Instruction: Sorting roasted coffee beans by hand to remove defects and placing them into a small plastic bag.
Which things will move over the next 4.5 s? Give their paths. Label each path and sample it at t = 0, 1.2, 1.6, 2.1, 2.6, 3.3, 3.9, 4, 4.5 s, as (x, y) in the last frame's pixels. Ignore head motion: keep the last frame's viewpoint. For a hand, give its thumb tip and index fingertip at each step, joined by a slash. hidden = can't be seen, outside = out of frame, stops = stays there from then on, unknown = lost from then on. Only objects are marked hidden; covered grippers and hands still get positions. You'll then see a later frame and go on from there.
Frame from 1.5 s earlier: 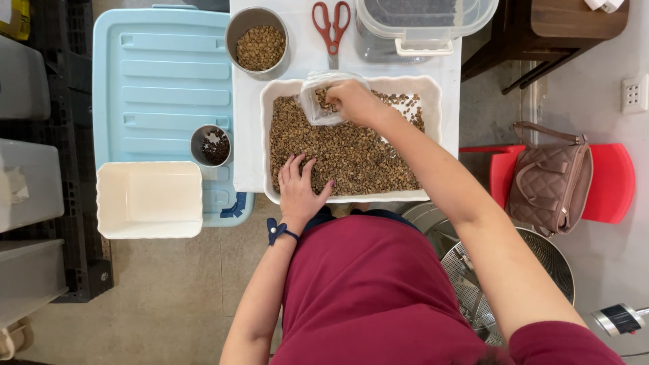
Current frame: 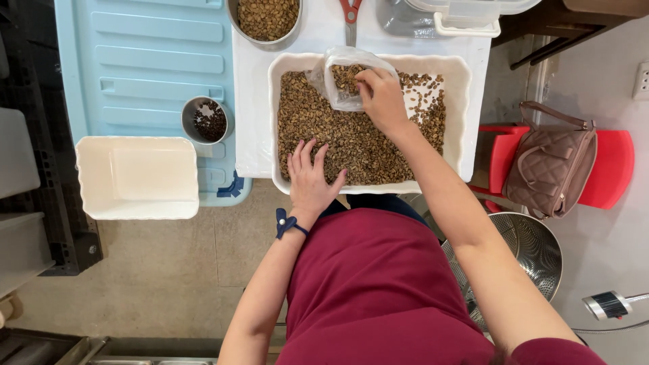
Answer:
small clear plastic bag of coffee beans: (354, 79) (347, 76) (347, 76) (344, 68) (344, 68) (351, 80) stops
right hand: (357, 84)/(353, 79) (354, 86)/(353, 84) (349, 85)/(349, 82) (300, 52)/(302, 53) unknown

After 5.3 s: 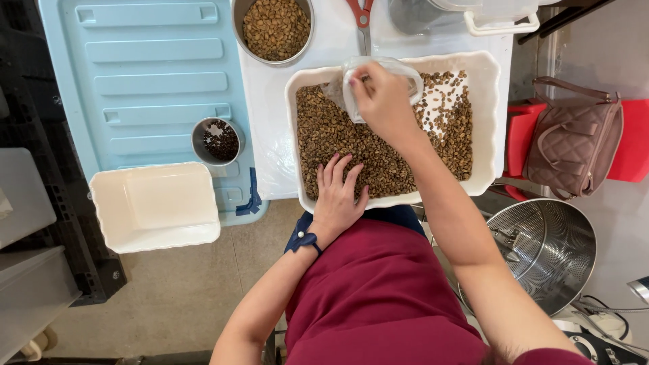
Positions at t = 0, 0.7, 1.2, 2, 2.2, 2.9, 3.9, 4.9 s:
right hand: (349, 81)/(346, 83) (371, 79)/(370, 80) (388, 102)/(381, 92) (365, 119)/(356, 105) (378, 112)/(371, 97) (385, 107)/(372, 94) (388, 93)/(382, 92) (388, 105)/(382, 93)

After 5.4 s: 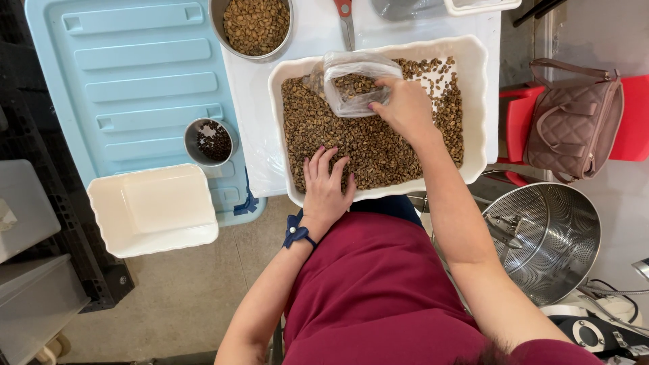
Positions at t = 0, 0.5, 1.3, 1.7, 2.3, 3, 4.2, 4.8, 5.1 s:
right hand: (372, 106)/(375, 88) (373, 90)/(368, 87) (374, 83)/(365, 74) (369, 86)/(358, 80) (337, 87)/(343, 95) (374, 85)/(367, 84) (350, 86)/(348, 83) (374, 88)/(362, 91) (370, 96)/(364, 97)

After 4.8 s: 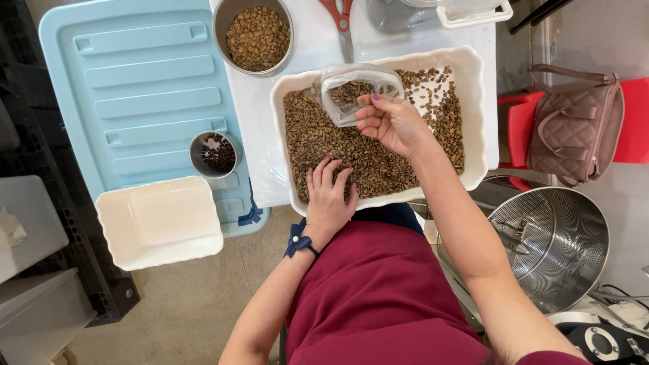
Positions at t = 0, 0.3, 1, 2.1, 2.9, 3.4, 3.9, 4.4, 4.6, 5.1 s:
right hand: (373, 99)/(361, 101) (369, 106)/(363, 107) (352, 144)/(348, 128) (306, 108)/(300, 99) (368, 174)/(360, 170) (428, 126)/(426, 123) (406, 116)/(408, 116) (416, 119)/(418, 118) (416, 115)/(416, 115) (409, 118)/(410, 117)

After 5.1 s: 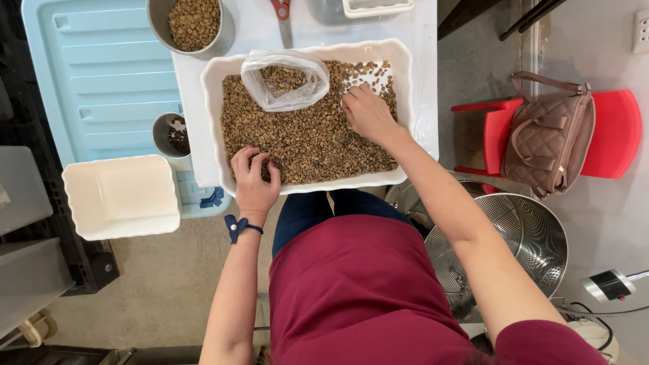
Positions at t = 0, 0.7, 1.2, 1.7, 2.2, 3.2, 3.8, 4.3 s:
right hand: (346, 109)/(347, 109) (351, 130)/(347, 128) (354, 123)/(354, 125) (359, 121)/(350, 121) (360, 137)/(355, 134) (334, 143)/(331, 136) (340, 134)/(331, 136) (337, 139)/(334, 137)

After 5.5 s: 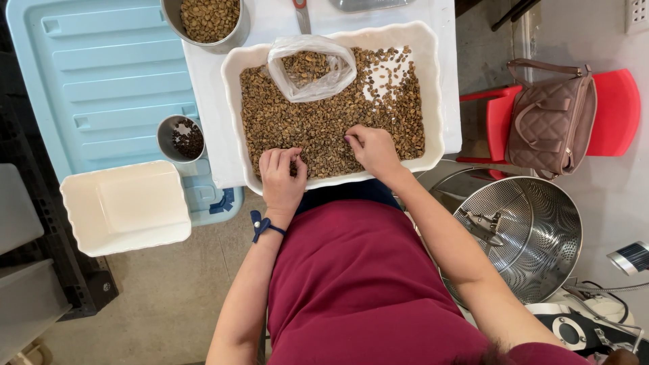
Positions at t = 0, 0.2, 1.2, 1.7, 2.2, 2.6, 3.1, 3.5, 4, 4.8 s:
right hand: (350, 137)/(346, 137) (350, 132)/(348, 133) (334, 139)/(329, 137) (355, 129)/(347, 131) (331, 137)/(322, 136) (316, 135)/(308, 131) (318, 135)/(317, 134) (353, 134)/(346, 142) (346, 124)/(337, 119) (350, 121)/(345, 124)

